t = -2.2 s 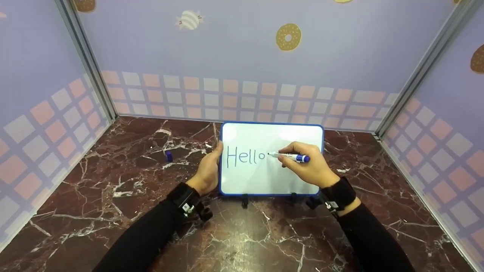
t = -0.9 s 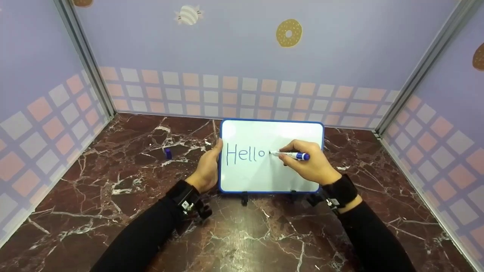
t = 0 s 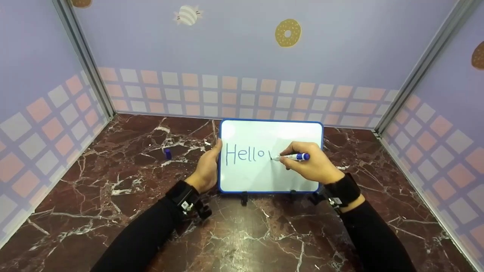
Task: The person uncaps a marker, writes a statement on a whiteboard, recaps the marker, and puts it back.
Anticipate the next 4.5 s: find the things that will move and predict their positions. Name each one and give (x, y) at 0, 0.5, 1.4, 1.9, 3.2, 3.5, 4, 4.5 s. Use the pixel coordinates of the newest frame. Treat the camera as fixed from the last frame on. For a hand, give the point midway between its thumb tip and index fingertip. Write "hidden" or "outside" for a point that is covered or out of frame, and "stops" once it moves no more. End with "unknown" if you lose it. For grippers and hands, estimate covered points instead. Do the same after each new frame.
blue and white marker: (291, 157) (293, 154) (295, 153) (295, 155) (298, 151) (299, 151) (302, 151) (303, 151)
right hand: (277, 157) (279, 154) (281, 151) (282, 154) (286, 148) (285, 149) (288, 148) (290, 150)

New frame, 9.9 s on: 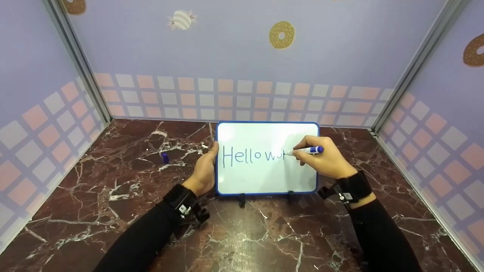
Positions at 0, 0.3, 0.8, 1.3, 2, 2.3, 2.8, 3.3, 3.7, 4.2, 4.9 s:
blue and white marker: (305, 151) (305, 151) (306, 149) (308, 149) (309, 148) (310, 149) (315, 152) (316, 152) (313, 152) stops
right hand: (291, 150) (291, 150) (293, 148) (294, 148) (296, 147) (297, 148) (302, 149) (302, 149) (300, 149) (299, 150) (298, 153)

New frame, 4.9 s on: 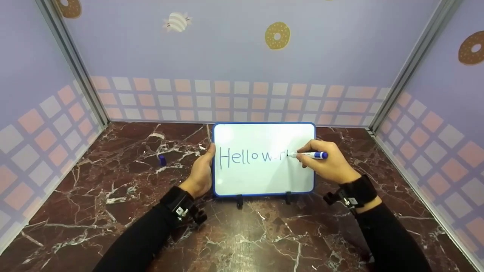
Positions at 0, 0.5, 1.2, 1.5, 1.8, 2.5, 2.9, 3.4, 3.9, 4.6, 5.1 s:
blue and white marker: (309, 155) (308, 157) (309, 157) (309, 157) (313, 154) (318, 149) (318, 149) (317, 149) (317, 152) (315, 155) (313, 155)
right hand: (295, 154) (295, 156) (297, 156) (297, 156) (300, 153) (305, 147) (305, 146) (304, 147) (304, 151) (302, 155) (300, 154)

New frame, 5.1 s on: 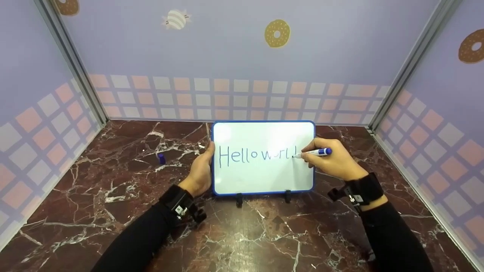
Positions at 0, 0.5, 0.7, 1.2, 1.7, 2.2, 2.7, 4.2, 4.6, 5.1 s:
blue and white marker: (313, 153) (313, 152) (314, 151) (317, 151) (318, 152) (323, 147) (327, 144) (324, 148) stops
right hand: (300, 153) (300, 150) (302, 150) (303, 151) (305, 151) (310, 146) (313, 142) (311, 147) stops

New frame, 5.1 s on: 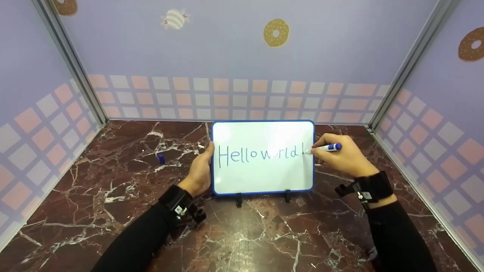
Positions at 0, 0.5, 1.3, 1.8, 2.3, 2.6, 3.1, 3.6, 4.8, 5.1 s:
blue and white marker: (323, 149) (328, 147) (324, 150) (323, 150) (323, 150) (324, 150) (322, 147) (316, 148) (299, 156) (294, 159)
left hand: (219, 140) (219, 141) (219, 140) (219, 140) (219, 140) (219, 141) (218, 139) (204, 134) (174, 132) (161, 140)
right hand: (311, 149) (313, 147) (310, 151) (310, 151) (310, 151) (310, 151) (308, 146) (303, 146) (286, 154) (282, 158)

